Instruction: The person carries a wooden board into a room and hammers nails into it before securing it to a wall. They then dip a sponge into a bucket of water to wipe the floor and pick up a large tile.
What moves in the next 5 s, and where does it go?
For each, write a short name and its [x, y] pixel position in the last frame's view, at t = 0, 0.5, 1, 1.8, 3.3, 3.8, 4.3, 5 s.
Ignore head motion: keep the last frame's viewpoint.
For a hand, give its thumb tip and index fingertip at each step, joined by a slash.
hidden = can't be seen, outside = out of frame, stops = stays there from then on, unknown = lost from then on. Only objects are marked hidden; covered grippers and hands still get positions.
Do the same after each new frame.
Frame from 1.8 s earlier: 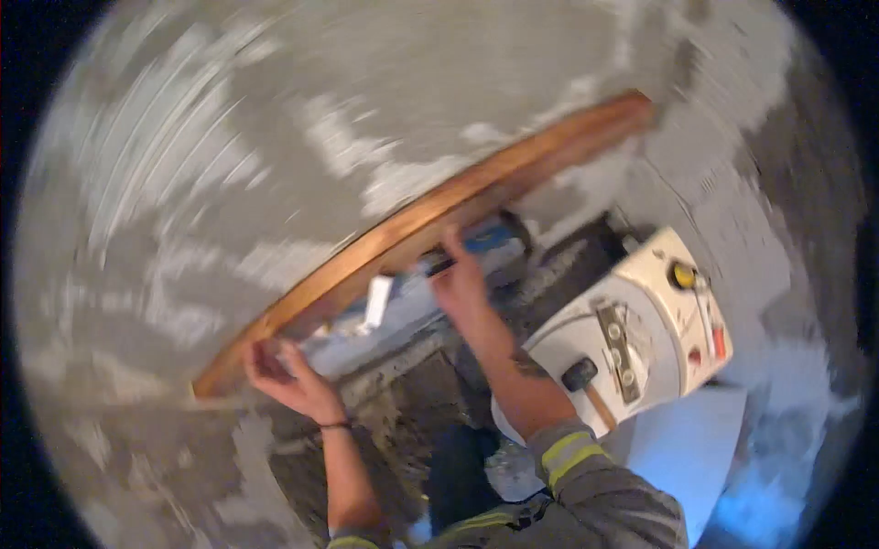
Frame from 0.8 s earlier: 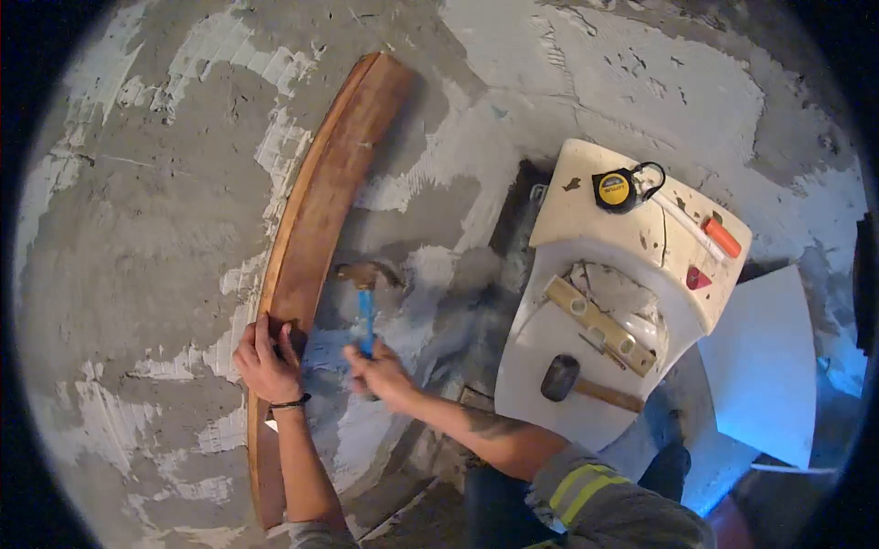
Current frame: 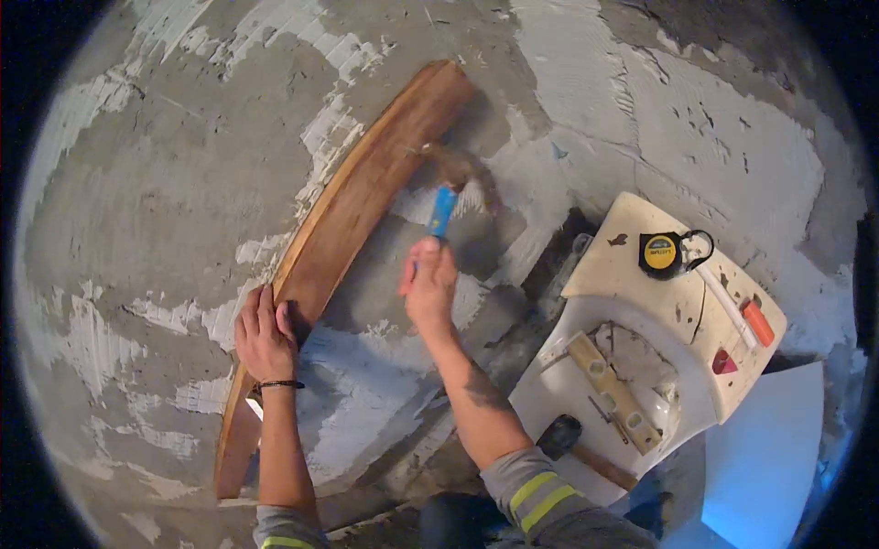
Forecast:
blue-handled claw hammer: [445, 203] [512, 201] [501, 244] [594, 267] [464, 184] [579, 231] [724, 352] [486, 220]
right hand: [432, 237]/[416, 250] [467, 236]/[457, 254] [475, 270]/[451, 280] [465, 253]/[467, 255] [452, 221]/[448, 226] [568, 251]/[533, 255] [615, 291]/[585, 277] [453, 256]/[447, 249]

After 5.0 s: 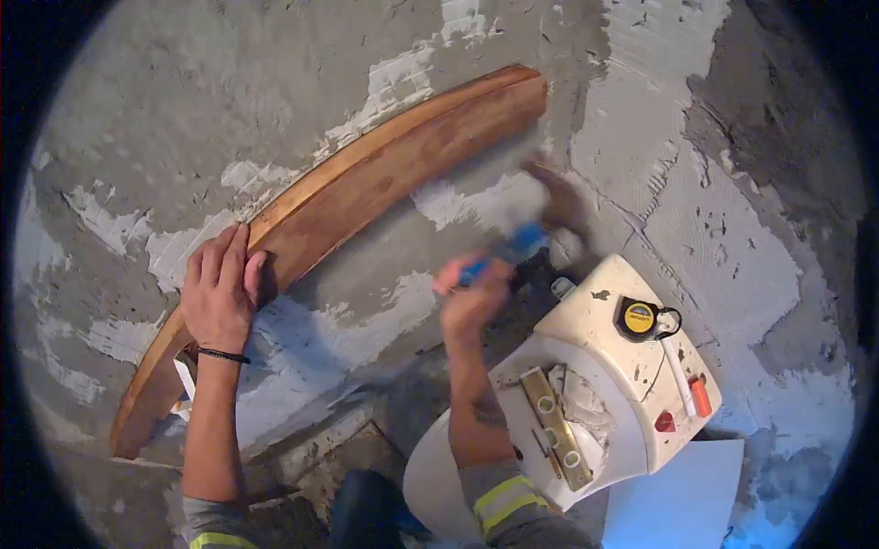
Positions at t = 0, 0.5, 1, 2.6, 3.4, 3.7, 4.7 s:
blue-handled claw hammer: [522, 242] [498, 244] [498, 217] [542, 226] [518, 227] [453, 303] [274, 304]
long wooden board: [302, 231] [310, 226] [311, 229] [299, 231] [294, 241] [253, 247] [164, 386]
left hand: [255, 251]/[242, 222] [256, 258]/[245, 227] [255, 246]/[243, 217] [257, 253]/[244, 222] [255, 255]/[243, 225] [250, 261]/[233, 224] [117, 447]/[120, 452]
right hand: [482, 266]/[463, 254] [484, 240]/[460, 243] [470, 240]/[448, 245] [534, 255]/[496, 253] [456, 238]/[448, 248] [450, 328]/[412, 347] [271, 287]/[283, 337]

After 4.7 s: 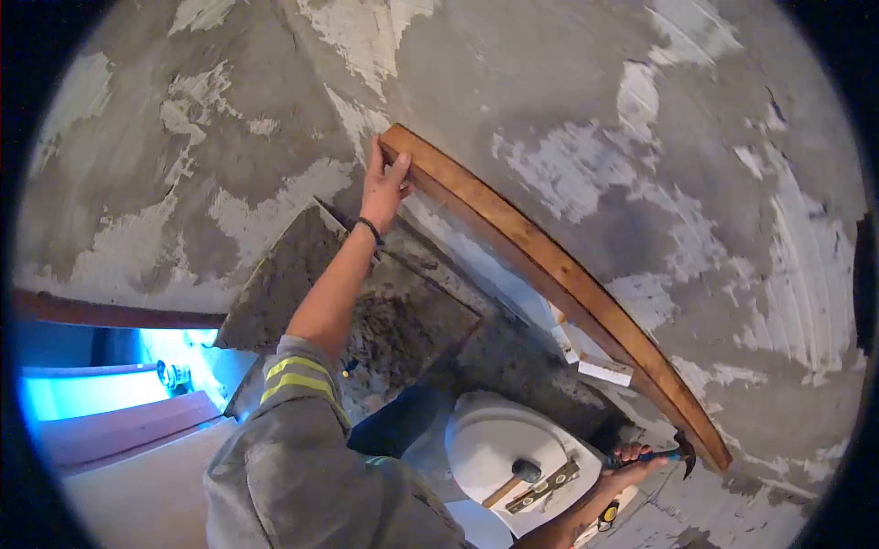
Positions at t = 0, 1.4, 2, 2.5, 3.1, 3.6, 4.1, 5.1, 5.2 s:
blue-handled claw hammer: [662, 454] [329, 540] [377, 472] [489, 346] [404, 431] [412, 424] [412, 419] [413, 283] [359, 338]
long wooden board: [570, 285] [602, 337] [560, 303] [541, 266] [526, 265] [528, 269] [523, 262] [511, 254] [518, 254]
left hand: [406, 153]/[383, 136] [418, 153]/[410, 145] [429, 150]/[398, 136] [412, 152]/[404, 141] [408, 155]/[407, 144] [403, 155]/[407, 146] [403, 151]/[406, 141] [411, 131]/[405, 142] [417, 132]/[409, 139]
right hand: [669, 457]/[645, 448] [318, 540]/[316, 544] [350, 472]/[353, 473] [450, 360]/[453, 364] [386, 443]/[390, 448] [392, 437]/[396, 443] [398, 434]/[399, 442] [411, 310]/[454, 307] [371, 340]/[412, 333]

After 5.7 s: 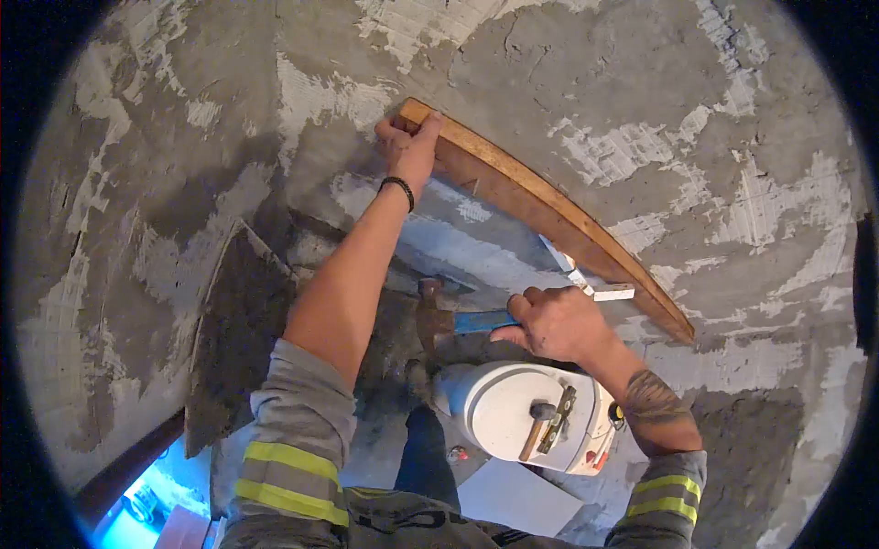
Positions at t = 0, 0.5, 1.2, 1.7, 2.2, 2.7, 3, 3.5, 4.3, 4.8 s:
blue-handled claw hammer: [472, 323] [571, 239] [465, 346] [495, 264] [508, 242] [504, 323] [503, 307] [459, 357] [468, 321] [498, 226]
right hand: [505, 332]/[535, 308] [579, 251]/[562, 283] [498, 342]/[525, 318] [519, 287]/[552, 274] [522, 269]/[553, 260] [524, 337]/[551, 319] [522, 327]/[553, 310] [502, 322]/[532, 303] [504, 312]/[529, 293] [495, 294]/[526, 278]

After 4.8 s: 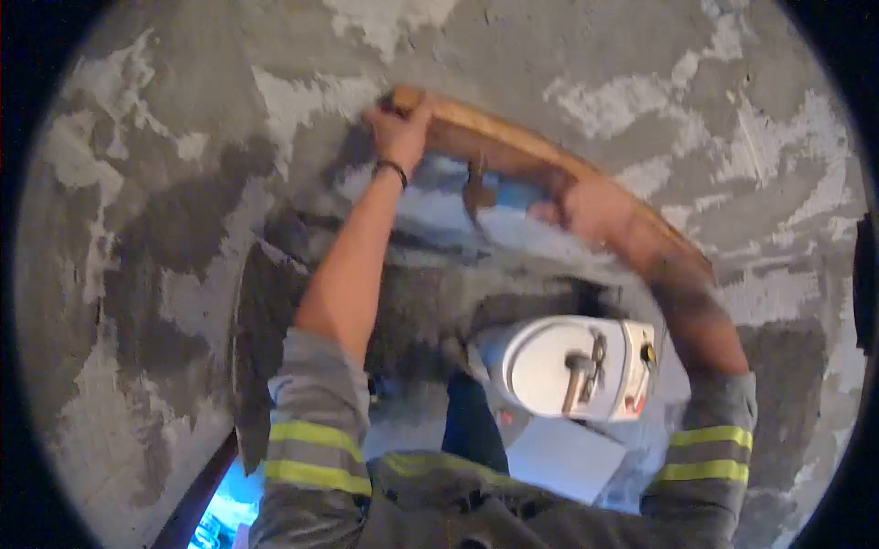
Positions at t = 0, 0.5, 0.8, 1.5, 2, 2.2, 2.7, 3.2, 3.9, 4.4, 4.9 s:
blue-handled claw hammer: [512, 196] [494, 293] [499, 309] [518, 202] [504, 309] [509, 299] [513, 221] [493, 333] [472, 348] [517, 297] [557, 302]
long wooden board: [563, 172] [563, 171] [563, 171] [561, 169] [563, 170] [564, 171] [557, 168] [563, 169] [568, 175] [571, 177] [582, 184]
right hand: [520, 262]/[546, 241] [526, 282]/[548, 258] [532, 289]/[556, 261] [547, 262]/[575, 243] [539, 297]/[563, 271] [538, 288]/[558, 264] [530, 279]/[555, 252] [521, 283]/[552, 261] [504, 355]/[525, 327] [535, 313]/[563, 296] [571, 319]/[594, 306]

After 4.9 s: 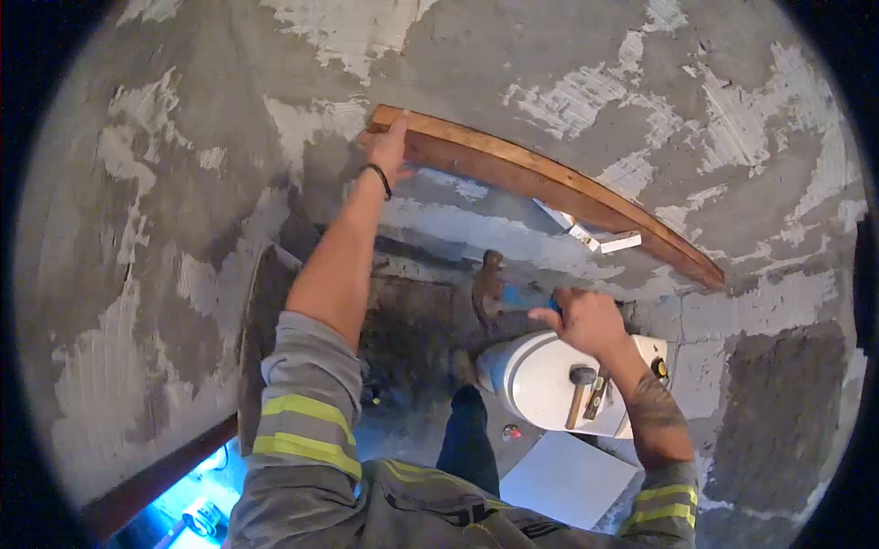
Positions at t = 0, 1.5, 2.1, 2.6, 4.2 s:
blue-handled claw hammer: [523, 296] [475, 359] [522, 399] [464, 385] [482, 214]
long wooden board: [558, 185] [532, 178] [575, 213] [610, 236] [502, 194]
left hand: [410, 111]/[385, 128] [412, 112]/[392, 123] [408, 118]/[391, 126] [430, 124]/[421, 120] [394, 129]/[401, 99]
right hand: [536, 313]/[564, 302] [471, 387]/[492, 387] [501, 410]/[497, 415] [461, 403]/[454, 411] [482, 235]/[476, 222]

